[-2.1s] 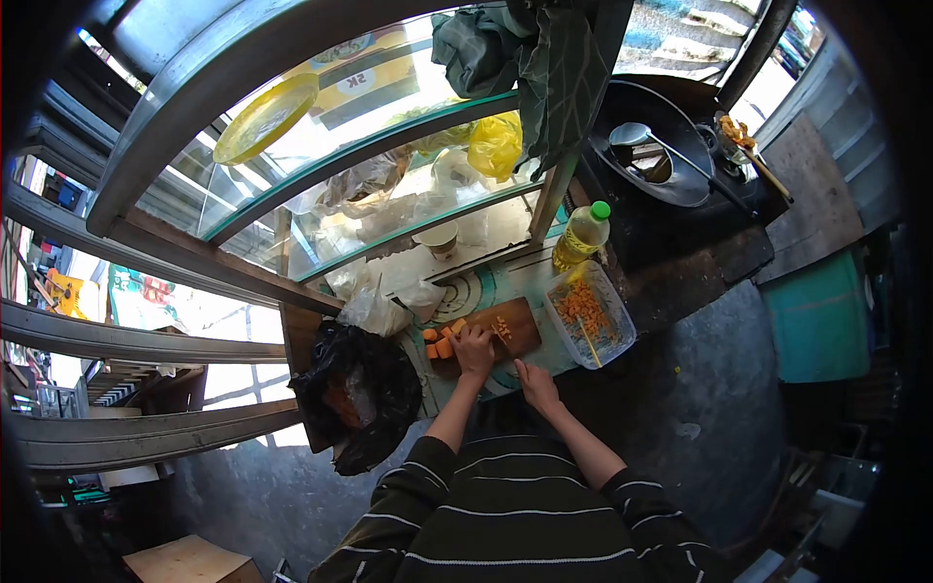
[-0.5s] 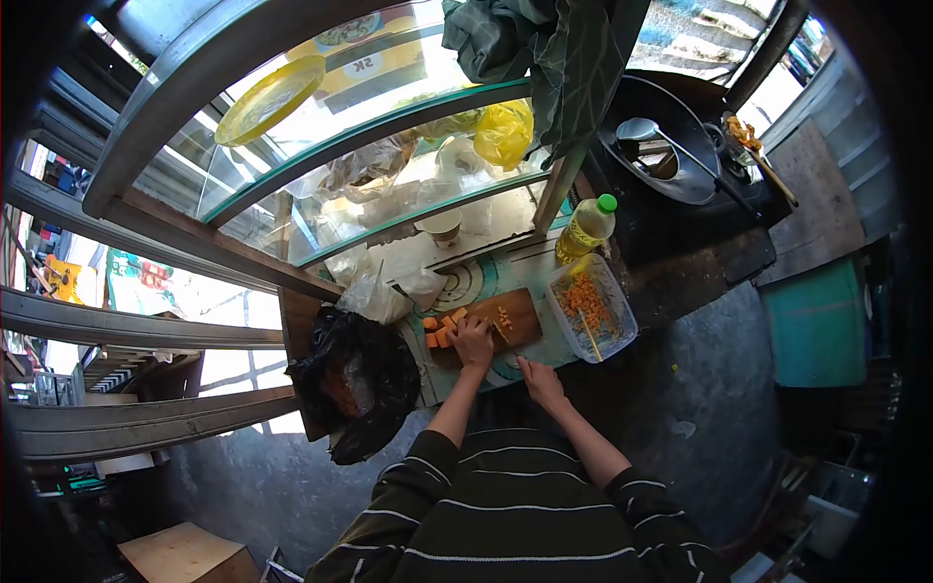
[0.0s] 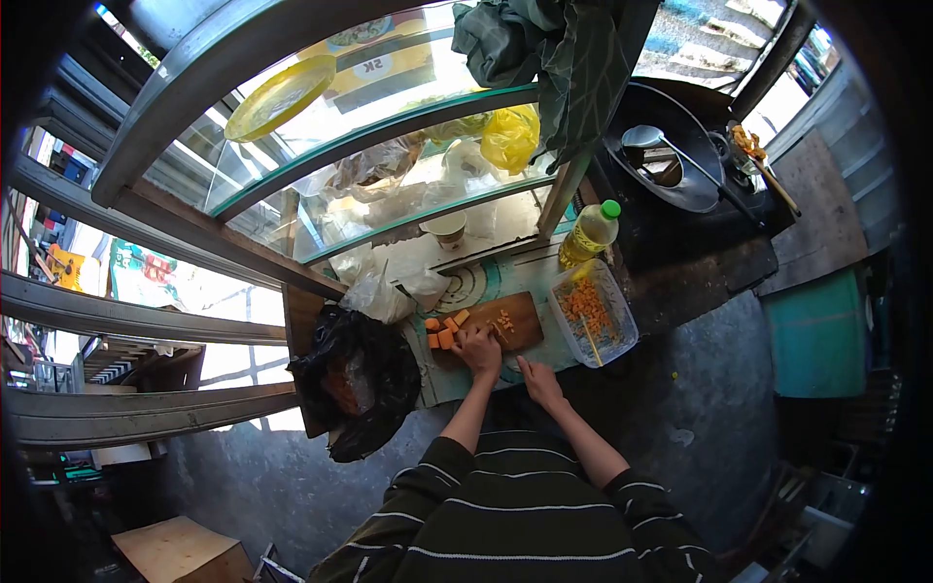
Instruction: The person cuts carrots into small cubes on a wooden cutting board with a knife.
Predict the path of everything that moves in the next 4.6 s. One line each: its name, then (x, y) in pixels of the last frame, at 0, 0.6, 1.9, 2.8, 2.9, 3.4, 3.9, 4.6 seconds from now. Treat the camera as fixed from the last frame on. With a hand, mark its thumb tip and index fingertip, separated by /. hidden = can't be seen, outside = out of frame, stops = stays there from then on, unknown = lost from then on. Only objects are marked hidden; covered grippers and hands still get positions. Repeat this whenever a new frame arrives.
kitchen knife: (510, 348) (510, 348) (509, 345) (521, 342) (522, 342) (528, 344) (542, 352) (534, 355)
left hand: (490, 333)/(489, 328) (490, 333)/(488, 330) (491, 333)/(489, 332) (498, 331)/(495, 327) (501, 327)/(498, 323) (520, 327)/(499, 308) (507, 322)/(501, 320) (505, 314)/(497, 313)
right hand: (520, 358)/(524, 373) (518, 357)/(528, 376) (520, 354)/(527, 369) (530, 350)/(532, 373) (529, 351)/(531, 373) (533, 357)/(543, 361) (550, 362)/(543, 380) (545, 368)/(539, 389)

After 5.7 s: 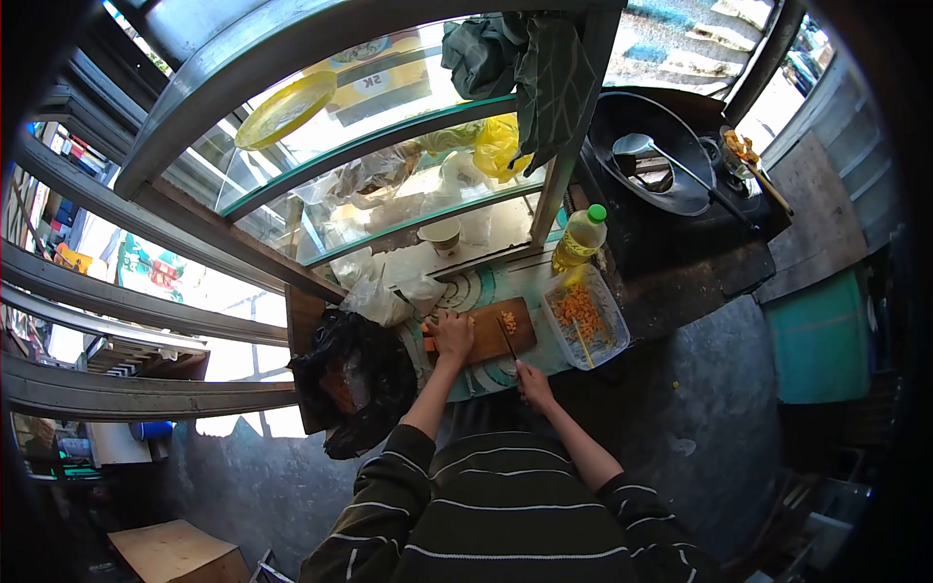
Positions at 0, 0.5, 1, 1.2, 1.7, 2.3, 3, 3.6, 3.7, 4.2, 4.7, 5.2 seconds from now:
carrot piece: (455, 319) (479, 333) (483, 335) stops
left hand: (470, 324)/(463, 318) (483, 342)/(476, 321) (488, 345)/(480, 330) (488, 346)/(482, 329) (488, 344)/(481, 334) (487, 343)/(492, 334) stops

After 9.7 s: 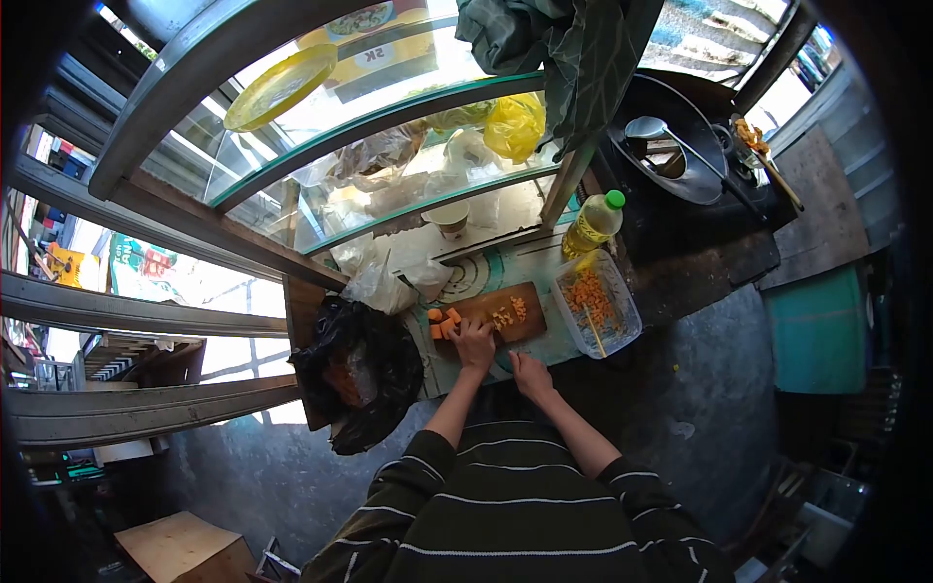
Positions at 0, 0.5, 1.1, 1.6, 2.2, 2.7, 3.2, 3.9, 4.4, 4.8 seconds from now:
kitchen knife: (504, 343) (506, 342) (514, 346) (526, 343) (503, 351) (500, 345) (509, 343) (510, 344) (504, 346) (501, 349)
carrot piece: (453, 315) (453, 315) (453, 315) (453, 315) hidden hidden (464, 314) (486, 323) stops
left hand: (490, 330)/(490, 327) (489, 332)/(488, 328) (491, 332)/(490, 327) (514, 320)/(500, 312) (474, 302)/(470, 299) (457, 315)/(449, 306) (472, 323)/(463, 310) (490, 329)/(483, 314) (488, 331)/(482, 318) (487, 331)/(481, 322)
right hand: (512, 352)/(520, 363) (514, 352)/(519, 365) (522, 356)/(526, 364) (534, 356)/(542, 361) (508, 363)/(512, 370) (507, 356)/(511, 369) (520, 358)/(521, 373) (522, 355)/(525, 363) (513, 357)/(515, 368) (511, 358)/(513, 369)

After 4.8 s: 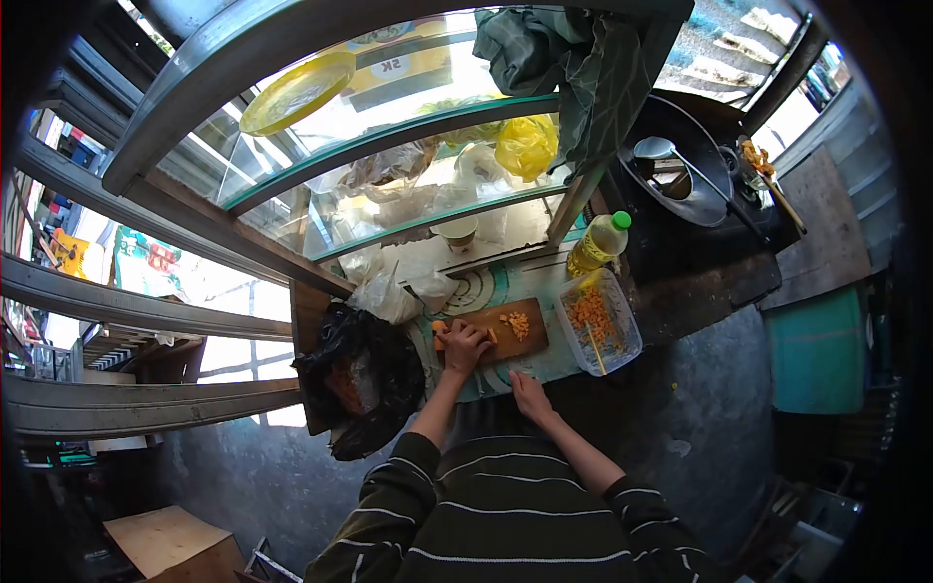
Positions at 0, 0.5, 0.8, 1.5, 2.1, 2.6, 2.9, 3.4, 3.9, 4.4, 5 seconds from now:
kitchen knife: (503, 363) (500, 358) (501, 357) (521, 358) (520, 361) (516, 353) (515, 353) (513, 349) (513, 358) (512, 355) (510, 350)
left hand: (489, 344)/(484, 336) (490, 347)/(485, 336) (487, 339)/(487, 326) (503, 339)/(501, 333) stops

